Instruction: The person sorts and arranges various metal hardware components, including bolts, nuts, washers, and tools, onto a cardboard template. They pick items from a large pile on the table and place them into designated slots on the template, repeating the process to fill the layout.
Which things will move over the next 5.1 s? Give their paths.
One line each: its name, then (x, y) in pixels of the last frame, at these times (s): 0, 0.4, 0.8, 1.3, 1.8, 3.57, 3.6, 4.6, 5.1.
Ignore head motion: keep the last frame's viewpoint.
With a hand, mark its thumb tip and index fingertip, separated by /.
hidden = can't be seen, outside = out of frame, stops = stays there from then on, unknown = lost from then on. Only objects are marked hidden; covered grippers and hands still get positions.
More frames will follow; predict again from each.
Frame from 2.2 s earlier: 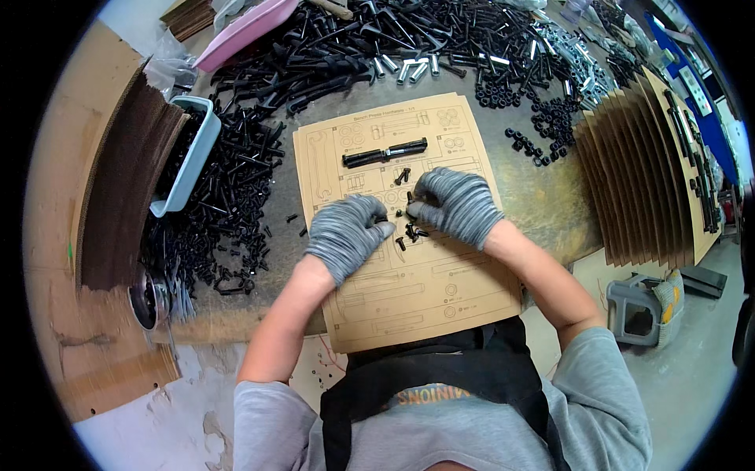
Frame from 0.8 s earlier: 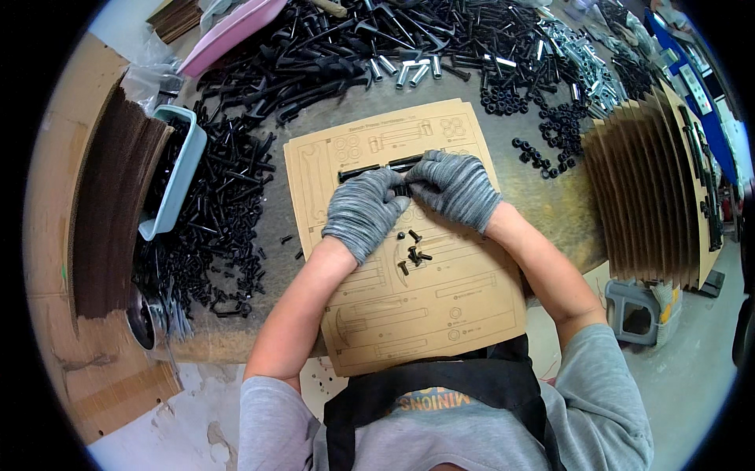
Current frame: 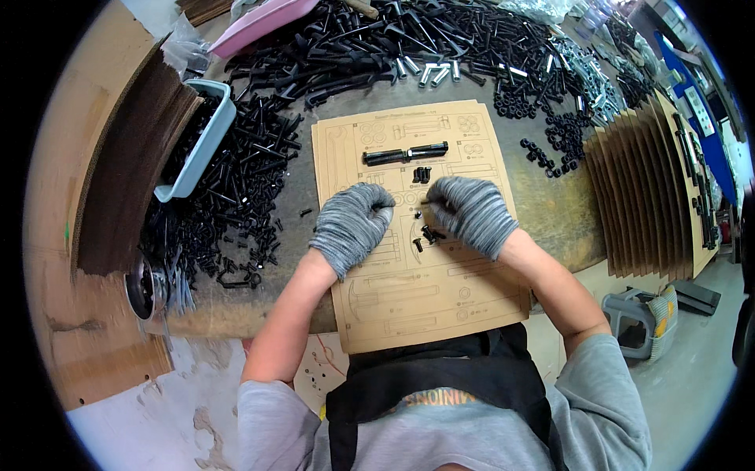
small black screw: (425, 203) (417, 183) (373, 184) (376, 181) (376, 181) (376, 181) (376, 181) hidden hidden
left hand: (389, 213)/(385, 206) (381, 201)/(372, 201) (376, 200)/(363, 191) (430, 250)/(422, 234) (377, 236)/(367, 235) (373, 209)/(369, 198) (381, 211)/(377, 199) (365, 271)/(360, 258) (194, 290)/(186, 289)
right hand: (432, 203)/(437, 199) (426, 180)/(421, 172) (379, 179)/(381, 174) (453, 233)/(454, 223) (446, 215)/(440, 203) (466, 174)/(467, 169) (466, 177)/(467, 172) (394, 238)/(386, 229) (307, 285)/(299, 271)

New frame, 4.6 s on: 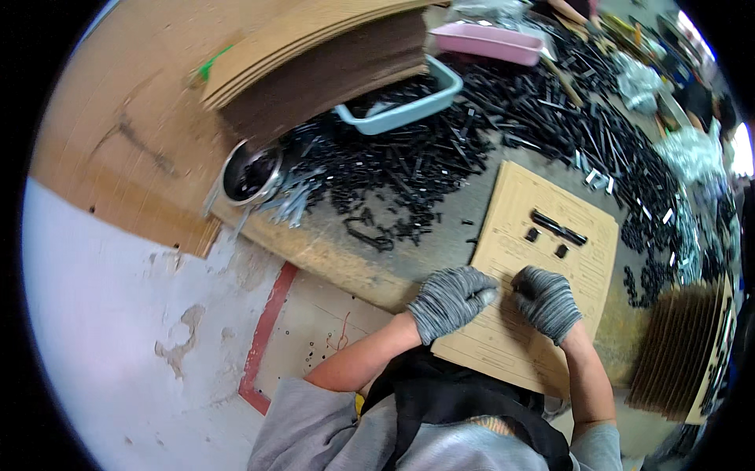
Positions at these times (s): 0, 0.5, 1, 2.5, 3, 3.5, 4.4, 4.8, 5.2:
silver open-ended wrenches: hidden (298, 203) (287, 205) (517, 248) (520, 265) (536, 246) (512, 204) stops
long black bolt: hidden hidden hidden hidden hidden hidden hidden (494, 120) (560, 166)
left hand: (493, 297)/(489, 285) (300, 213)/(290, 206) (289, 214)/(291, 217) (469, 207)/(512, 213) (502, 233)/(516, 229) (526, 259)/(528, 262) (504, 234)/(493, 224) (459, 176)/(458, 166) (444, 165)/(441, 154)
right hand: (521, 285)/(520, 276) (445, 280)/(444, 265) (443, 277)/(445, 264) (543, 223)/(540, 224) (540, 255)/(539, 249) (545, 247)/(540, 226) (518, 185)/(515, 177) (496, 155)/(487, 134) (560, 170)/(560, 163)

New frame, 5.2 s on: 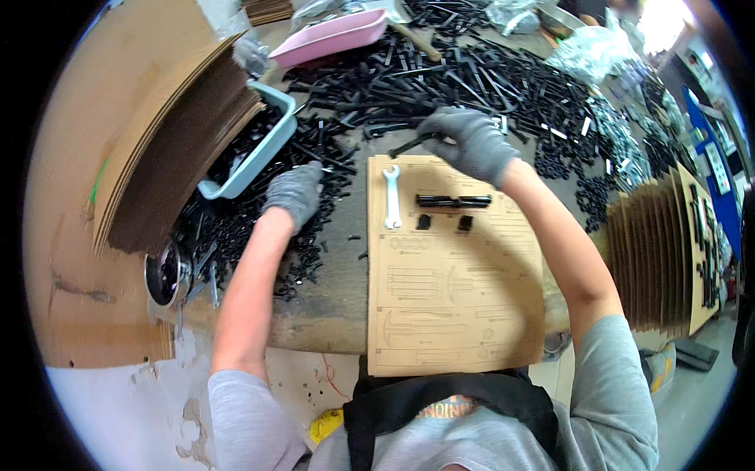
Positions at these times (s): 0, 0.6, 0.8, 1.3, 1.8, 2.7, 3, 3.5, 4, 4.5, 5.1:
long black bolt: (412, 145) (506, 231) stops
long black bolt: (321, 168) (503, 212) (506, 220) stops
black hex bolt: hidden hidden hidden hidden hidden hidden (346, 154) (428, 148) (478, 204) (514, 251) (514, 251)
black hex bolt: hidden hidden hidden hidden hidden hidden hidden (314, 170) (437, 293) (434, 350) (436, 354)
left hand: (318, 185)/(312, 175) (499, 217)/(492, 210) (502, 225)/(497, 212) (498, 232)/(499, 221) (451, 213)/(451, 204) (439, 226)/(432, 213) (309, 182)/(319, 165) (303, 181)/(299, 166) (424, 299)/(424, 289) (413, 361)/(406, 343) (470, 277)/(465, 259)
right hand: (428, 141)/(427, 133) (509, 238)/(515, 223) (523, 241)/(529, 228) (523, 237)/(530, 213) (519, 231)/(520, 219) (477, 220)/(476, 216) (362, 170)/(359, 163) (447, 150)/(455, 143) (507, 249)/(503, 241) (453, 357)/(449, 345) (532, 263)/(537, 248)

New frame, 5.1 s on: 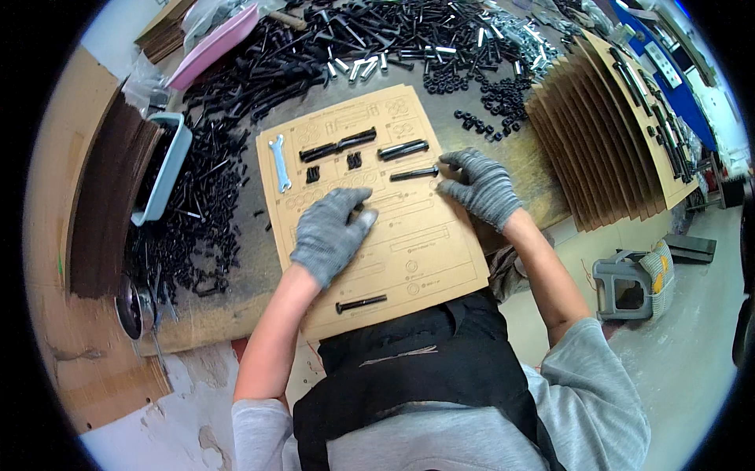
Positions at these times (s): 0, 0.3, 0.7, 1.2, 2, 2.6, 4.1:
short silver sleeve: hidden hidden hidden hidden (386, 63) (383, 203) (385, 201)
left hand: (371, 214)/(363, 198) (370, 185)/(362, 172) (354, 175)/(341, 168) (359, 169)/(347, 158) (256, 202)/(251, 199) (257, 212)/(249, 209) (260, 174)/(259, 168)
right hand: (441, 181)/(444, 165) (438, 169)/(439, 158) (370, 170)/(376, 172) (372, 173)/(376, 172) (387, 64)/(390, 54) (404, 204)/(398, 194) (314, 77)/(326, 76)

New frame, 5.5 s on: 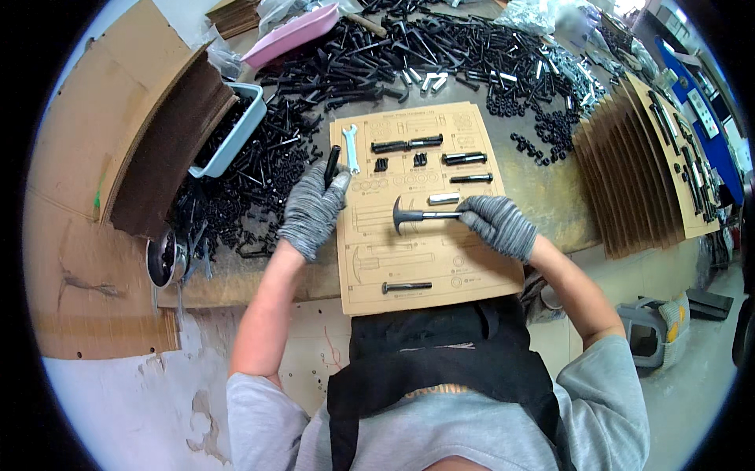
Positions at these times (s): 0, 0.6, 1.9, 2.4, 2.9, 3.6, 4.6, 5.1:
black T-handle pin: (427, 215) (445, 215) stops
black T-handle pin: (332, 166) (387, 258) stops
long silver sleeve: hidden hidden (511, 77) (510, 82) (394, 234) (390, 249) stops
long black bolt: hidden hidden hidden hidden hidden hidden (504, 221) (482, 223)
left hand: (346, 173)/(344, 173) (363, 222)/(371, 224) (309, 219)/(310, 221) (308, 227)/(306, 229) (319, 221)/(317, 218) (231, 132)/(240, 123) (479, 245)/(472, 233) (387, 235)/(383, 228)
right hand: (462, 215)/(462, 213) (427, 261)/(423, 251) (521, 92)/(516, 91) (524, 80)/(525, 76) (419, 238)/(418, 229) (415, 254)/(411, 248) (499, 234)/(496, 224) (486, 240)/(488, 230)

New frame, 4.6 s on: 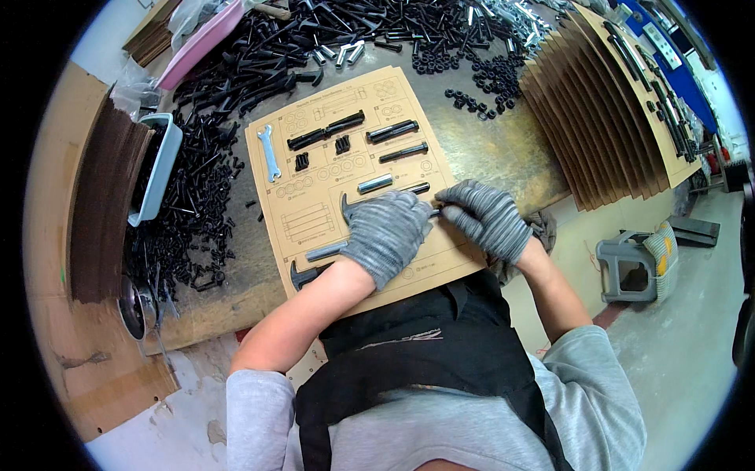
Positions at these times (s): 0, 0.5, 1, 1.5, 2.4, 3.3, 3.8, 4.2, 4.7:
long black bolt: (434, 213) (409, 218) hidden hidden (319, 261) (319, 261) (319, 261) (319, 261) hidden
steel bowl of black washers: (134, 311) (134, 311) (134, 311) (134, 311) (134, 311) (145, 326) (188, 309) (190, 302) (190, 302)
left hand: (428, 225)/(418, 213) (323, 239)/(317, 231) (310, 297)/(296, 272) (316, 298)/(302, 277) (129, 218)/(132, 218) (174, 343)/(165, 338) (224, 341)/(215, 333) (197, 302)/(178, 290) (180, 298)/(182, 288)
right hand: (447, 210)/(443, 198) (435, 218)/(436, 206) (380, 257)/(384, 241) (379, 257)/(384, 246) (390, 191)/(397, 188) (350, 232)/(350, 225) (249, 289)/(249, 279) (269, 270)/(273, 263) (305, 258)/(306, 250)

